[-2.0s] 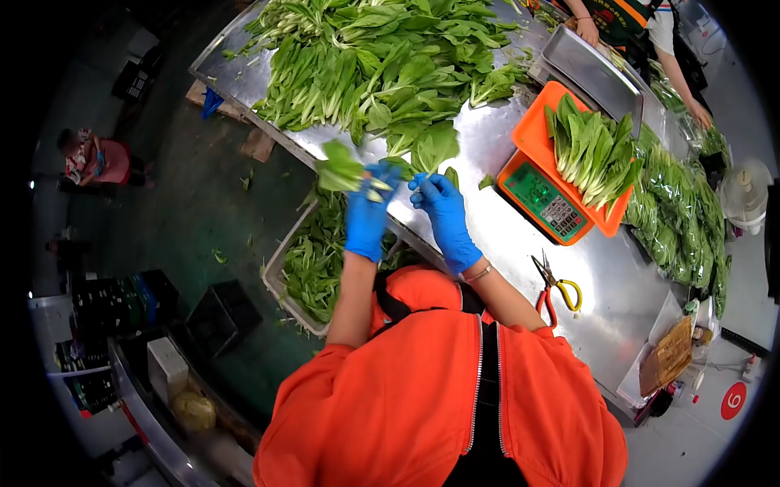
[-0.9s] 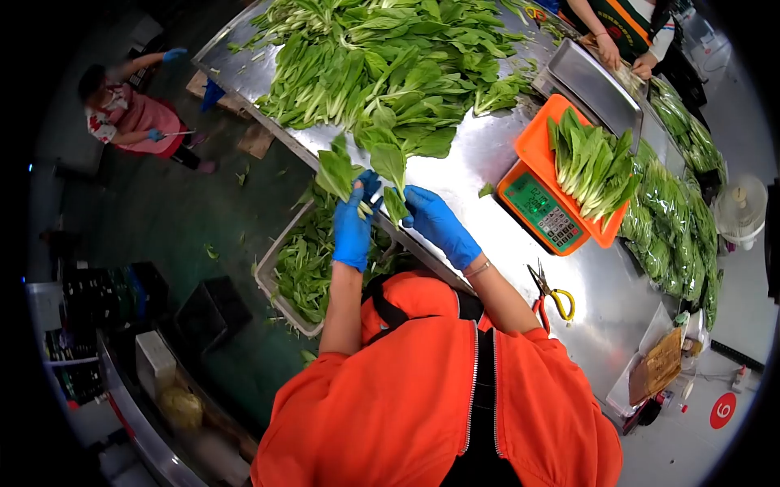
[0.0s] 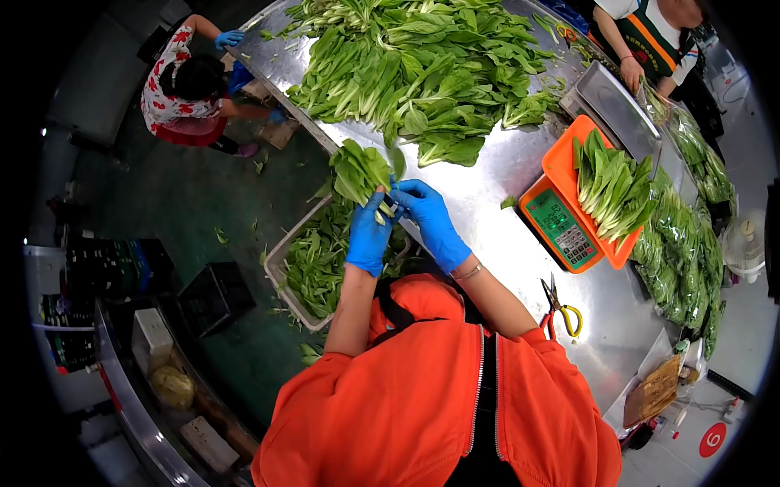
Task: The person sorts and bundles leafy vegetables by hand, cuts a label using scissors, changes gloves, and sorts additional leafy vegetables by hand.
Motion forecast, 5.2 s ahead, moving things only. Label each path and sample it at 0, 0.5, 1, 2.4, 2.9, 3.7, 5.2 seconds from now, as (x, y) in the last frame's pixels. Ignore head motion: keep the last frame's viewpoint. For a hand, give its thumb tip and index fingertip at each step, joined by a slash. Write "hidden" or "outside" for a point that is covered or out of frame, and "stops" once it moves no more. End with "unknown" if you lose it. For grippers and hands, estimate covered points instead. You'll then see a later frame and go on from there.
bunch of bok choy: (363, 175) (293, 185) (354, 174) (296, 186) (426, 99) (366, 166) (436, 185)
loose clump of bok choy: hidden (450, 134) (462, 143) (439, 118) (460, 100) (472, 148) (493, 159)
left hand: (376, 192)/(383, 182) (307, 198)/(319, 184) (375, 180)/(381, 174) (316, 198)/(321, 181) (435, 116)/(430, 111) (371, 176)/(387, 168) (443, 213)/(455, 214)
right hand: (394, 195)/(392, 192) (410, 164)/(434, 152) (505, 181)/(498, 176) (393, 202)/(392, 200) (442, 118)/(443, 117) (463, 177)/(486, 156) (438, 205)/(439, 209)

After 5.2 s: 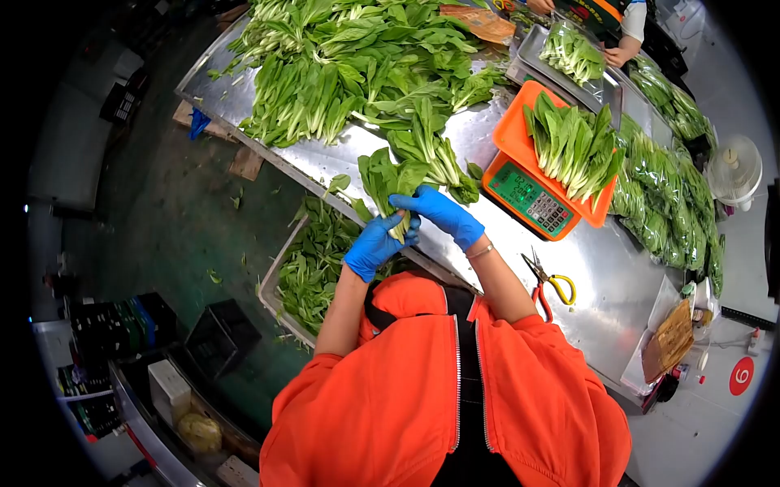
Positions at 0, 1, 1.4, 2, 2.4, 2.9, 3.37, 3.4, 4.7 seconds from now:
bunch of bok choy: (388, 185) (391, 194) (398, 190) (401, 179) (397, 175) (407, 177) (393, 176) (393, 175) (405, 163)
left hand: (399, 211)/(413, 210) (401, 220)/(418, 216) (412, 214)/(426, 207) (422, 207)/(428, 198) (405, 196)/(423, 192) (419, 208)/(426, 207) (390, 191)/(414, 187) (389, 190)/(415, 186) (425, 209)/(425, 198)
right hand: (393, 204)/(397, 208) (410, 201)/(416, 194) (423, 191)/(427, 193) (431, 182)/(432, 182) (439, 167)/(442, 161) (423, 171)/(426, 166) (449, 154)/(441, 153) (451, 154)/(441, 153) (403, 181)/(410, 165)

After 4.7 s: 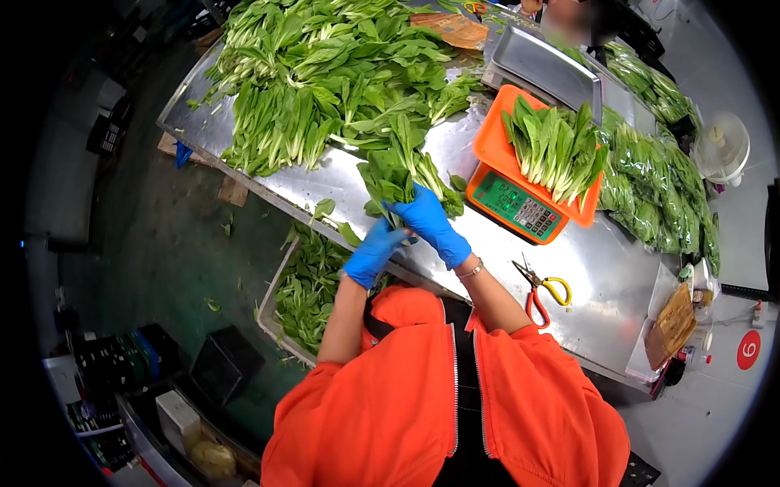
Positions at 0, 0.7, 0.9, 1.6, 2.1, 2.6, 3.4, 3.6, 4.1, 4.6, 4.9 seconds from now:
bunch of bok choy: (386, 185) (338, 206) (338, 203) (326, 202) (315, 214) (322, 209) (321, 215) (299, 229) (283, 233) (329, 213) (356, 211)
loose clump of bok choy: (420, 167) (420, 167) (420, 167) (414, 172) (401, 157) (407, 151) (401, 172) (401, 172) (401, 165) (405, 171) (405, 171)
left hand: (410, 229)/(409, 217) (363, 213)/(374, 202) (364, 206)/(373, 195) (338, 211)/(347, 195) (337, 222)/(339, 212) (354, 215)/(356, 208) (357, 226)/(351, 213) (322, 229)/(322, 219) (300, 254)/(307, 230) (359, 243)/(360, 228) (373, 234)/(373, 223)
right hand: (385, 204)/(392, 186) (428, 160)/(423, 158) (416, 174)/(418, 166) (431, 197)/(441, 183) (436, 178)/(431, 177) (433, 171)/(430, 165) (368, 228)/(370, 220) (382, 208)/(382, 214) (437, 188)/(441, 175) (359, 224)/(364, 212) (380, 218)/(391, 210)

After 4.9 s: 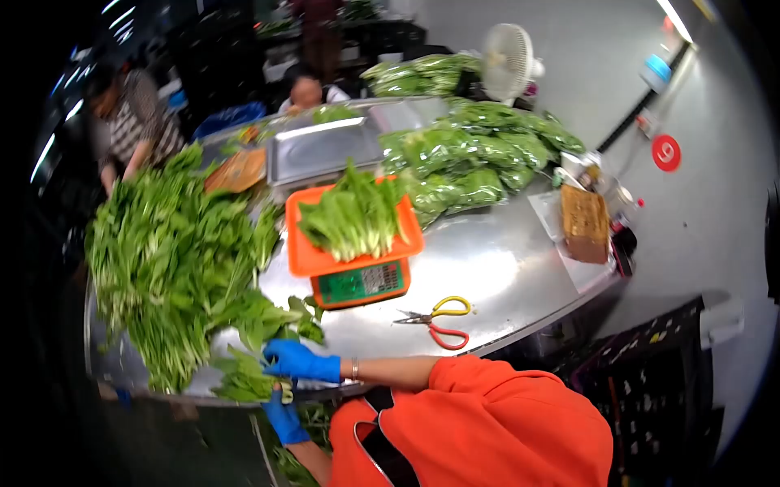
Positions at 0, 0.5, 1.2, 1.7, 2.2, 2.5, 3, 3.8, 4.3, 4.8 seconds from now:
bunch of bok choy: (250, 377) (207, 432) (232, 407) (234, 408) (229, 402) (224, 409) (216, 427) (226, 400) (223, 402) (205, 430)
loose clump of bok choy: (268, 321) (268, 321) (260, 319) (254, 318) (230, 324) hidden hidden hidden hidden hidden
round-leaved bok choy sprig: hidden hidden (248, 376) (248, 376) (248, 376) (248, 376) (264, 357) (231, 383) (228, 390) hidden
left hand: (274, 385)/(269, 377) (231, 419)/(221, 414) (249, 401)/(243, 393) (251, 401)/(249, 393) (250, 394)/(249, 384) (240, 409)/(241, 398) (231, 428)/(227, 417) (246, 392)/(245, 385) (249, 398)/(236, 393) (221, 431)/(217, 420)
right hand: (267, 372)/(271, 361) (263, 370)/(267, 373) (286, 324)/(288, 310) (275, 310)/(270, 315) (258, 348)/(253, 348) (257, 413)/(237, 395) (282, 332)/(277, 326) (259, 394)/(252, 386) (259, 398)/(257, 393) (258, 387)/(262, 396)

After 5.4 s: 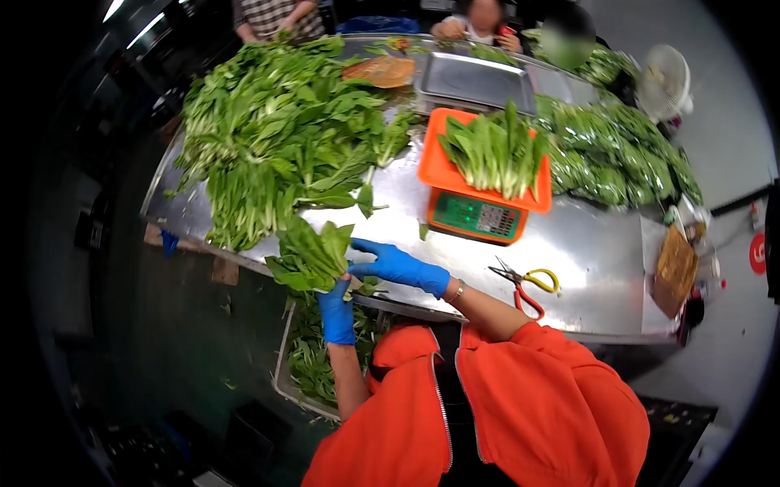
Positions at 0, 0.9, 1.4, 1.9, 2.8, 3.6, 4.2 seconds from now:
bunch of bok choy: (312, 258) (504, 134) (497, 146) (511, 149) (507, 157) (487, 154) (487, 154)
left hand: (342, 275)/(335, 263) (509, 165)/(500, 146) (491, 159)/(478, 149) (514, 149)/(496, 130) (510, 150)/(495, 139) (482, 145)/(474, 143) (364, 270)/(347, 246)
right hand: (353, 267)/(354, 234) (501, 137)/(525, 122) (506, 144)/(515, 136) (523, 144)/(524, 148) (569, 156)/(573, 153) (550, 191)/(549, 201) (462, 277)/(464, 280)

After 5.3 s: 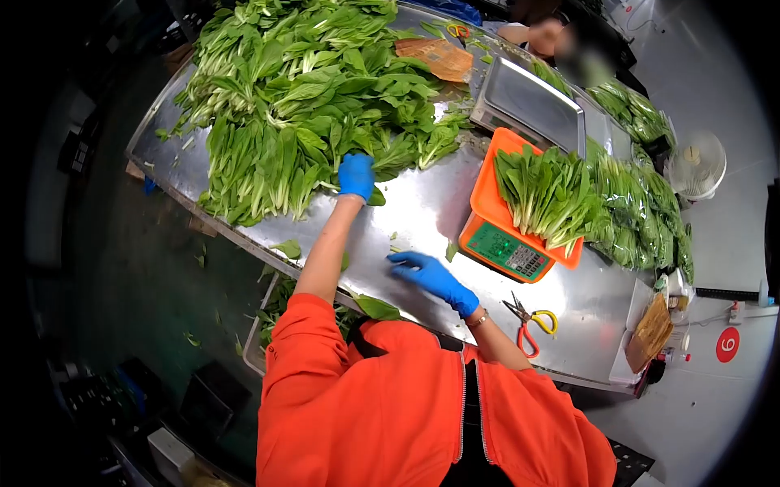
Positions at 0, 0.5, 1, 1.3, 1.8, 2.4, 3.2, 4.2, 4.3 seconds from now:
broad-leaved bok choy stalk: (388, 158) (397, 165) (437, 174) (375, 181) (297, 221) (388, 207) (542, 180) hidden hidden
left hand: (367, 170)/(371, 161) (384, 188)/(386, 183) (342, 209)/(347, 207) (232, 255)/(239, 247) (323, 240)/(326, 224) (378, 257)/(368, 237) (260, 250)/(256, 242) (383, 232)/(388, 242) (380, 231)/(386, 240)
right hand: (398, 269)/(392, 260) (385, 197)/(388, 193) (421, 201)/(415, 196) (378, 232)/(380, 228) (370, 237)/(363, 235) (375, 239)/(372, 239) (509, 205)/(517, 199) (393, 249)/(381, 236) (393, 255)/(381, 238)

